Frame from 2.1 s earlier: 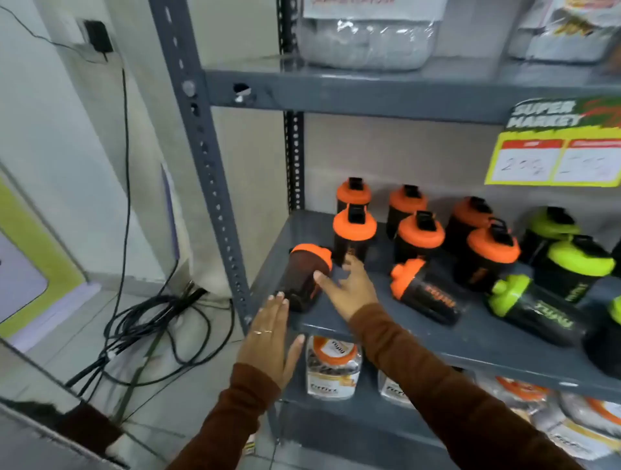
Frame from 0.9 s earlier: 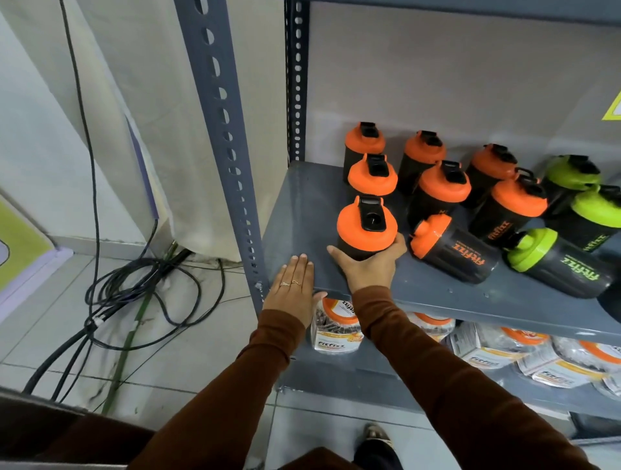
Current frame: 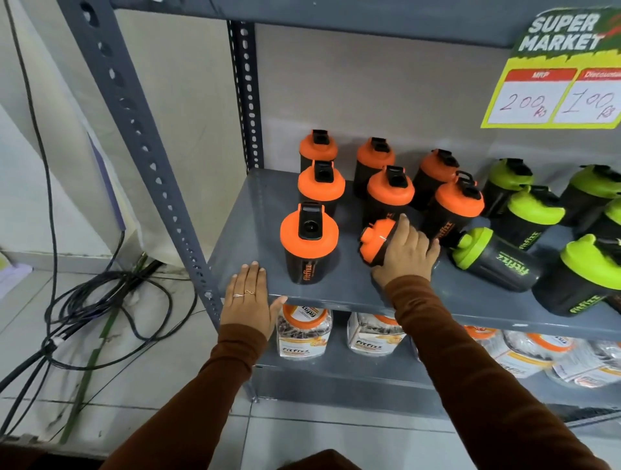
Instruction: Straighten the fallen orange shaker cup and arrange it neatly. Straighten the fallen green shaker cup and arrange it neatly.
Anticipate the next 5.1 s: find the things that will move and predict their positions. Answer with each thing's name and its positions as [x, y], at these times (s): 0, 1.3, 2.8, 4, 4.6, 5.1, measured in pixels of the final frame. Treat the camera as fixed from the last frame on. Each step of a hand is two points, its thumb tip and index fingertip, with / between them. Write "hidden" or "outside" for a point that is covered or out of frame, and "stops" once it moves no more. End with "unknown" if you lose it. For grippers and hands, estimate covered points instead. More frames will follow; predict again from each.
black shaker cup with orange lid: hidden outside outside outside [534, 250] [497, 260]
black shaker cup with green lid: [497, 259] [493, 252] outside outside stops
left hand: [279, 305]/[258, 284] [456, 317]/[428, 297] [540, 319]/[462, 294] [508, 319]/[477, 278] [455, 307]/[421, 314] [456, 307]/[426, 307]
right hand: [380, 268]/[407, 217] [485, 269]/[514, 224] outside outside [509, 275]/[550, 225] [480, 294]/[519, 248]

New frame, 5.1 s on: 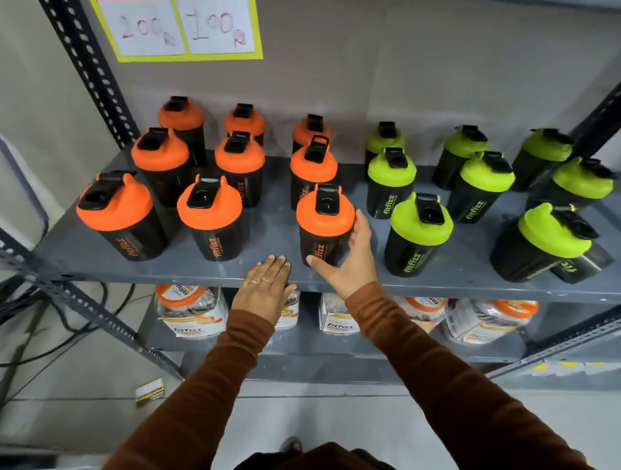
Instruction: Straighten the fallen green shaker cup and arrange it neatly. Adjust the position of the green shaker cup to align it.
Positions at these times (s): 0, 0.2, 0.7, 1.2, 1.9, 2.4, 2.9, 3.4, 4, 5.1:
black shaker cup with green lid: [540, 242] [540, 242] [540, 242] [540, 242] [535, 242] [514, 240] [512, 241] [513, 241] [512, 241] [508, 241]
black shaker cup with green lid: [582, 261] [582, 261] [582, 261] [560, 237] [612, 244] [610, 244] [613, 245] [616, 248] stops
left hand: [293, 274]/[280, 277] [316, 297]/[311, 285] [482, 301]/[460, 280] [486, 294]/[454, 278] [552, 285]/[487, 242] [525, 274]/[489, 250] [522, 280]/[487, 254] [525, 279]/[487, 254] [521, 284]/[487, 254] [518, 281]/[485, 254]
right hand: [308, 259]/[352, 211] [354, 292]/[363, 264] [606, 262]/[605, 252] [549, 263]/[582, 227] [578, 274]/[615, 246] [578, 275]/[604, 258] [586, 282]/[610, 261] [588, 284]/[612, 263] [586, 287]/[619, 248] [585, 286]/[614, 251]

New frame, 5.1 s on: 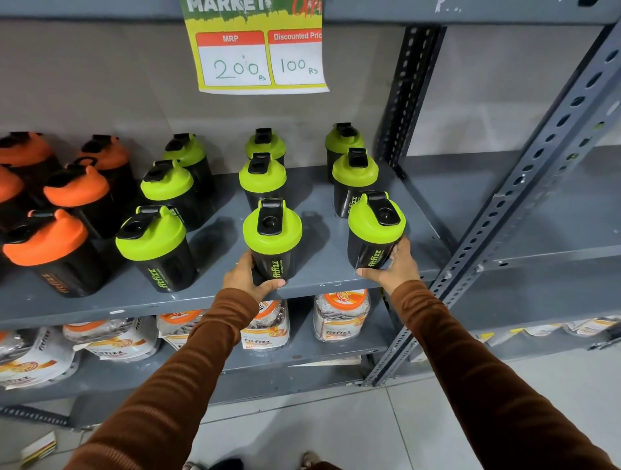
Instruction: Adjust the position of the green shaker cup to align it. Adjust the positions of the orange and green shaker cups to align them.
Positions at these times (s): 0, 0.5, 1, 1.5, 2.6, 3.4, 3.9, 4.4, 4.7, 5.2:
black shaker cup with orange lid: [54, 253] [54, 253] [54, 253] [59, 252] [54, 259] [47, 258] [36, 259] stops
black shaker cup with green lid: [272, 240] [273, 240] [288, 245] stops
left hand: [285, 279]/[261, 256] [285, 280]/[261, 253] [213, 297]/[213, 292] [96, 279]/[26, 253] [90, 304]/[71, 273] [84, 309]/[62, 263] outside outside outside outside
right hand: [357, 273]/[388, 234] [358, 276]/[390, 233] [241, 310]/[247, 300] [145, 287]/[203, 243] [143, 288]/[186, 257] [120, 291]/[180, 260] outside outside outside outside

